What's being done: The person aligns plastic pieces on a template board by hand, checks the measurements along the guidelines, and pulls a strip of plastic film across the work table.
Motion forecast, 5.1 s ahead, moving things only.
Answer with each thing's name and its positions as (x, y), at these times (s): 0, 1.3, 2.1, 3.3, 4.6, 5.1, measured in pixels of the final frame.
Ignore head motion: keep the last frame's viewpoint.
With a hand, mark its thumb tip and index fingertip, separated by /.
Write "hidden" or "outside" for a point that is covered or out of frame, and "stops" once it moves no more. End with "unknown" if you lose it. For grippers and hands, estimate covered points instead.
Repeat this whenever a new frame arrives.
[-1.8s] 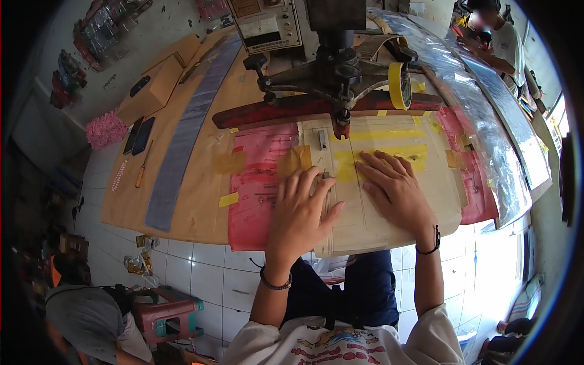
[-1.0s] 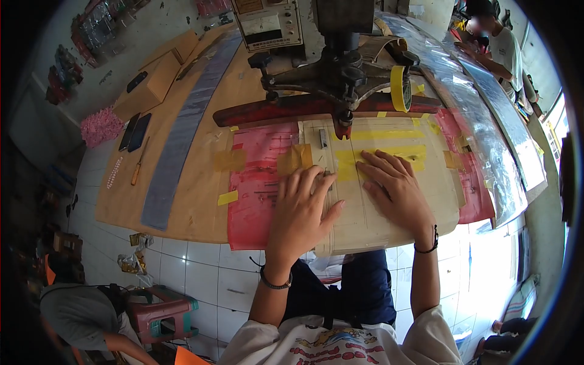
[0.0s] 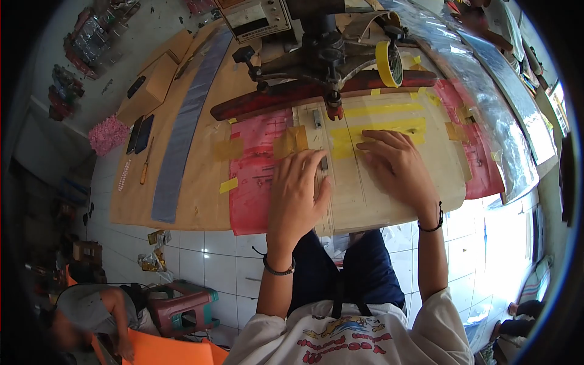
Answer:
left hand: (326, 179)/(322, 152) (333, 187)/(327, 164) (332, 185)/(331, 172) stops
right hand: (370, 158)/(364, 146) (357, 179)/(361, 149) (362, 170)/(364, 140) unknown

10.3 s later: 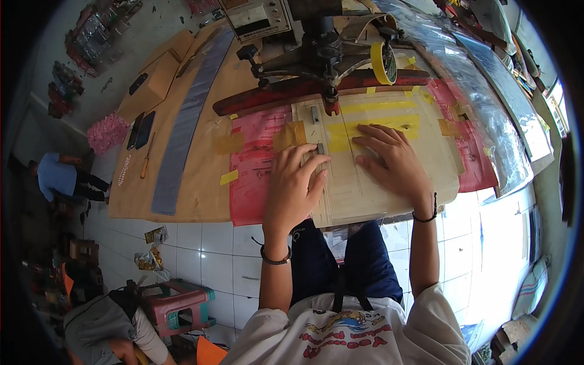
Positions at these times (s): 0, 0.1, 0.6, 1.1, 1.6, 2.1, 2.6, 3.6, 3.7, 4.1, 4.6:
clear plastic film sheet: (347, 181) (347, 181) (349, 180) (348, 180) (346, 182) (347, 184) (344, 170) (334, 165) (335, 165) (331, 164) (330, 165)
left hand: (323, 173)/(325, 159) (323, 173)/(325, 159) (323, 173)/(326, 159) (324, 173)/(326, 157) (325, 175)/(326, 158) (331, 180)/(328, 168) (333, 180)/(323, 149) (314, 169)/(312, 171) (313, 168)/(312, 170) (310, 163)/(306, 172) (307, 163)/(308, 166)
right hand: (361, 160)/(359, 140) (360, 160)/(359, 140) (361, 160)/(358, 140) (338, 157)/(336, 126) (343, 150)/(344, 121) (361, 171)/(358, 148) (348, 154)/(353, 142) (353, 137)/(348, 124) (356, 135)/(349, 123) (362, 126)/(349, 121) (349, 148)/(347, 124)

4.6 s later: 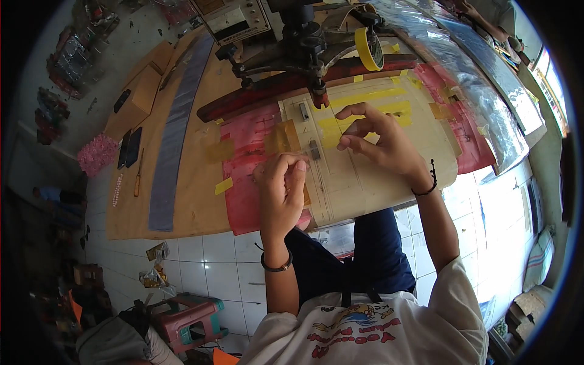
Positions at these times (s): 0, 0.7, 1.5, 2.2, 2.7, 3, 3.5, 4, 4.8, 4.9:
clear plastic film sheet: (326, 162) (320, 161) (320, 173) (269, 237) (205, 275) (192, 275) (199, 292) (234, 304) (444, 205) (481, 197)
left hand: (302, 162)/(303, 166) (287, 156)/(296, 165) (315, 168)/(312, 170) (213, 214)/(210, 204) (72, 300)/(63, 297) (71, 330)/(64, 325) unknown
right hand: (344, 142)/(339, 117) (344, 136)/(336, 119) (337, 164)/(325, 136) (305, 274)/(295, 256) (321, 254)/(320, 254) (328, 251)/(326, 253) (334, 248)/(330, 248) (366, 259)/(359, 250) (504, 264)/(502, 259) (510, 269)/(509, 266)

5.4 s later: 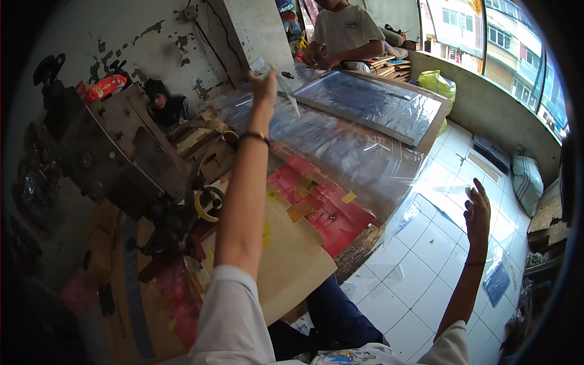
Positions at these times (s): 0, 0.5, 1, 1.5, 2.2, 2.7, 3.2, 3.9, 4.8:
clear plastic film sheet: (379, 160) (335, 149) (283, 153) stops
long translucent plastic strip: (132, 283) (132, 283) (132, 283) (132, 283) (132, 283) (122, 293) (128, 270) (128, 277) (129, 276)
left hand: (276, 69)/(250, 71) (335, 151)/(325, 139) (308, 96)/(317, 88) (375, 261)/(377, 255) (151, 335)/(136, 337) (142, 330)/(143, 332) (135, 271)/(131, 272) (128, 273)/(130, 279) (131, 275)/(132, 279)
right hand: (473, 190)/(473, 179) (451, 215)/(461, 206) (327, 231)/(322, 226) (297, 348)/(297, 350) (284, 361)/(286, 356) outside/(282, 361) outside/(284, 361) stops

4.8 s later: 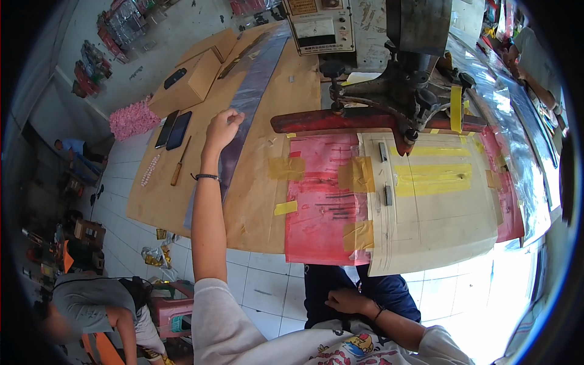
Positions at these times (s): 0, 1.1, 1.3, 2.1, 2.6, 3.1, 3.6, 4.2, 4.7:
long translucent plastic strip: (241, 114) (240, 117) (238, 117) (231, 132) (232, 131) (209, 86) (190, 143) (214, 155) (228, 121)
left hand: (241, 114)/(237, 120) (242, 125)/(242, 119) (243, 126)/(242, 120) (209, 225)/(207, 199) (207, 222)/(208, 207) (162, 118)/(164, 116) (127, 80)/(131, 72) (207, 178)/(210, 174) (245, 114)/(239, 103)
right hand: (325, 304)/(331, 302) (325, 304)/(331, 302) (324, 304)/(330, 301) (329, 309)/(332, 305) (329, 308)/(332, 305) (327, 307)/(329, 303) (247, 253)/(243, 243) (217, 149)/(223, 130) (209, 122)/(203, 130)

